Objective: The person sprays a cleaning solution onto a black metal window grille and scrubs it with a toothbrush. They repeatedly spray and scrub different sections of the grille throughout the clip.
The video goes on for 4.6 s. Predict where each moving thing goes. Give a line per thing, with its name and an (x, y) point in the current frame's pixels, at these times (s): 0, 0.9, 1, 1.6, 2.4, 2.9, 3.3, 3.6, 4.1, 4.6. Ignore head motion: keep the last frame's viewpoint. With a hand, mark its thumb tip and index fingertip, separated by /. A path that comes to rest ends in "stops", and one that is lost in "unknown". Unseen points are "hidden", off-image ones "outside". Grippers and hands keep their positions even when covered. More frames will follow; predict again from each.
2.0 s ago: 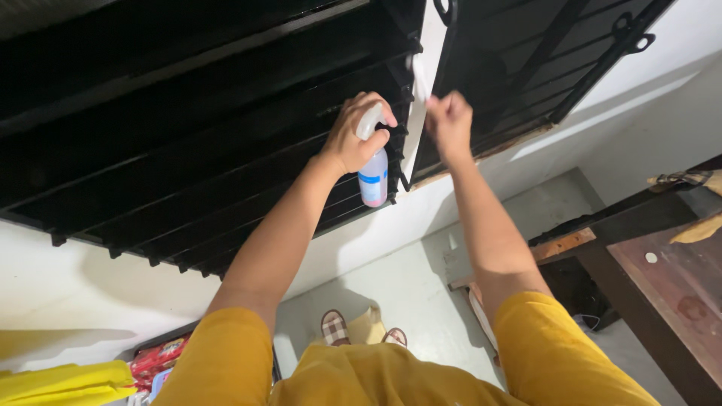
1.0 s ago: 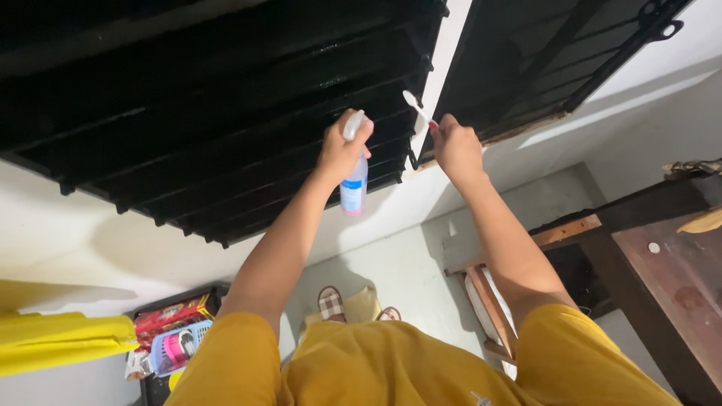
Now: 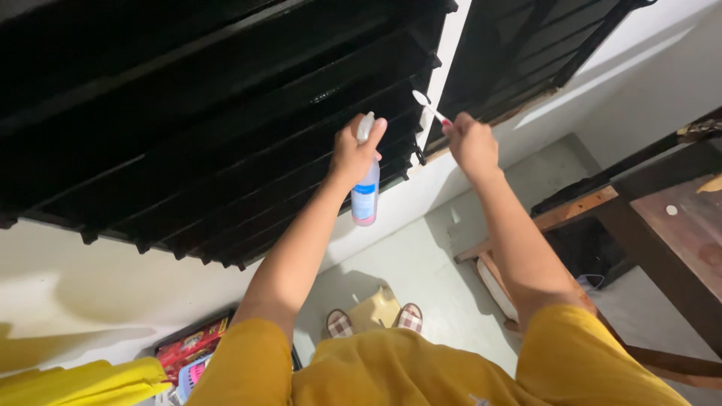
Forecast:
clear spray bottle with blue label: (364, 188) (400, 159) (398, 168) (381, 178) (366, 187) (348, 199) (325, 212) (293, 229) (201, 267) (171, 275)
white and red toothbrush: (435, 114) (435, 105) (441, 116) (453, 93) (448, 92) (424, 117) (368, 142) (313, 164) (196, 178) (143, 204)
left hand: (384, 119)/(379, 130) (413, 93)/(407, 103) (407, 100)/(404, 107) (393, 113)/(388, 119) (374, 120)/(370, 119) (357, 131)/(354, 131) (324, 146)/(325, 146) (276, 162)/(278, 159) (143, 221)/(151, 209) (108, 231)/(118, 219)
right hand: (442, 116)/(453, 123) (442, 114)/(450, 126) (446, 107)/(457, 118) (456, 104)/(470, 106) (453, 127)/(446, 117) (445, 129)/(437, 112) (401, 153)/(389, 135) (345, 179)/(330, 161) (224, 202)/(211, 192) (161, 178)/(164, 176)

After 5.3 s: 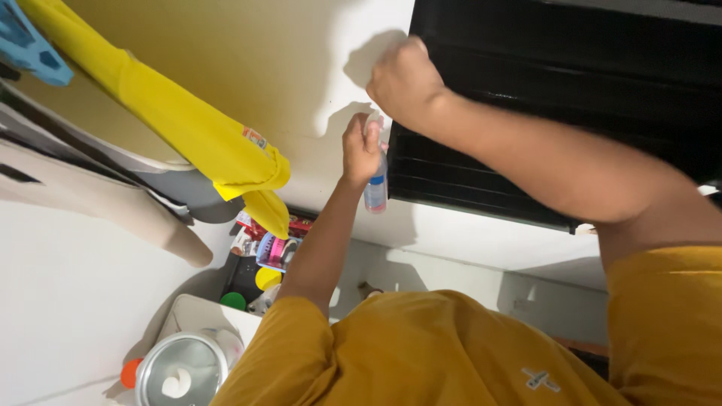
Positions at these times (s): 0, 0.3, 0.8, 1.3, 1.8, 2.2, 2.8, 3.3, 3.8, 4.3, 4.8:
clear spray bottle with blue label: (377, 179) (377, 178) (375, 176) (375, 176) (384, 173) (391, 173) (454, 198) (531, 201) (558, 203) (558, 204) (564, 206)
white and red toothbrush: hidden hidden hidden hidden hidden (463, 99) (510, 135) (555, 157) (669, 170) (683, 171) (662, 182)
left hand: (373, 119)/(379, 120) (371, 118)/(376, 119) (372, 116)/(375, 119) (370, 118)/(375, 117) (378, 111)/(383, 109) (387, 112)/(393, 107) (472, 136)/(472, 138) (558, 136)/(552, 150) (596, 144)/(584, 151) (591, 151)/(580, 155) (597, 156)/(586, 151)
right hand: (408, 86)/(413, 87) (384, 98)/(385, 87) (373, 79)/(373, 67) (398, 71)/(395, 61) (417, 71)/(423, 61) (495, 111)/(484, 103) (530, 164)/(524, 141) (585, 191)/(582, 168) (648, 205)/(656, 184) (650, 202)/(655, 181) (674, 213)/(679, 190)

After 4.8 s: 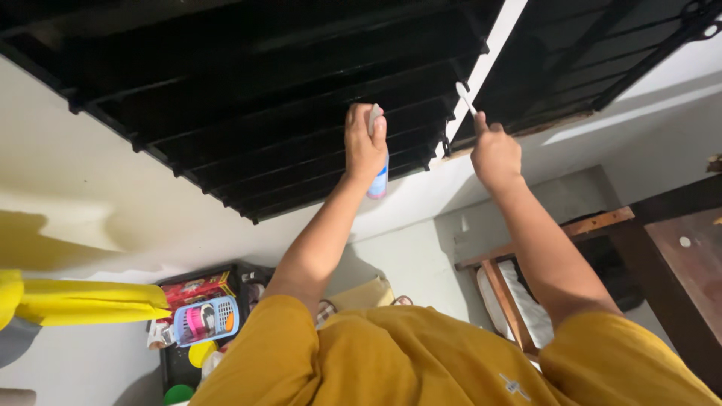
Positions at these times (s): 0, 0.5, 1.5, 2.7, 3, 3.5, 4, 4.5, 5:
clear spray bottle with blue label: (380, 171) (352, 177) (307, 194) (380, 169) (364, 171) (367, 192) (347, 179) (335, 176) (340, 182)
white and red toothbrush: (470, 107) (364, 91) (353, 111) (444, 97) (400, 83) (393, 105) (408, 125) (398, 122) (396, 121)
left hand: (383, 114)/(378, 111) (336, 123)/(336, 118) (292, 138)/(294, 135) (384, 131)/(380, 122) (374, 139)/(371, 125) (371, 148)/(372, 131) (330, 132)/(330, 126) (312, 130)/(318, 126) (313, 134)/(324, 132)
right hand: (488, 132)/(485, 109) (379, 121)/(371, 100) (368, 137)/(361, 119) (454, 116)/(459, 99) (412, 100)/(418, 80) (407, 113)/(407, 104) (423, 141)/(415, 129) (414, 139)/(413, 133) (414, 135)/(411, 129)

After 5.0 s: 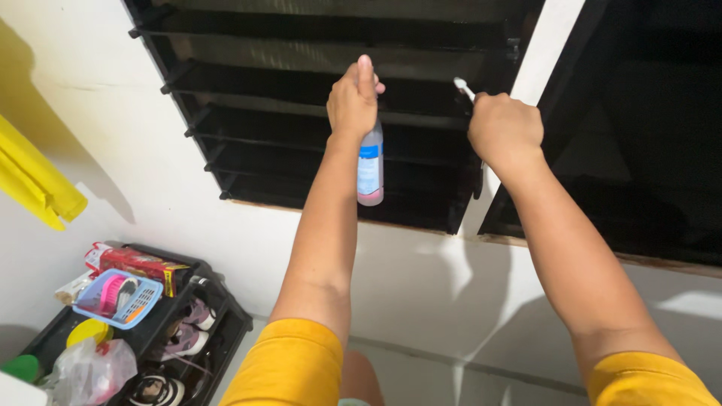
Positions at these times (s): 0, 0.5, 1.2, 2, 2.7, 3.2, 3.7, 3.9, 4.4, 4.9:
clear spray bottle with blue label: (369, 153) (373, 153) (373, 157) (373, 134) (407, 134) (437, 131) stops
white and red toothbrush: (470, 95) (463, 93) (464, 97) (484, 77) (495, 85) (502, 78) (505, 81) (527, 45) (514, 72) (525, 50)
left hand: (364, 56)/(376, 84) (367, 56)/(379, 86) (380, 66)/(383, 89) (399, 40)/(399, 69) (451, 37)/(444, 68) (480, 25)/(477, 64) stops
right hand: (488, 119)/(486, 115) (482, 116)/(478, 112) (481, 120)/(475, 114) (488, 112)/(495, 80) (502, 113)/(504, 93) (512, 110)/(509, 87) (537, 109)/(519, 77) (554, 96)/(538, 57) (550, 96)/(528, 63) (542, 91)/(532, 63)

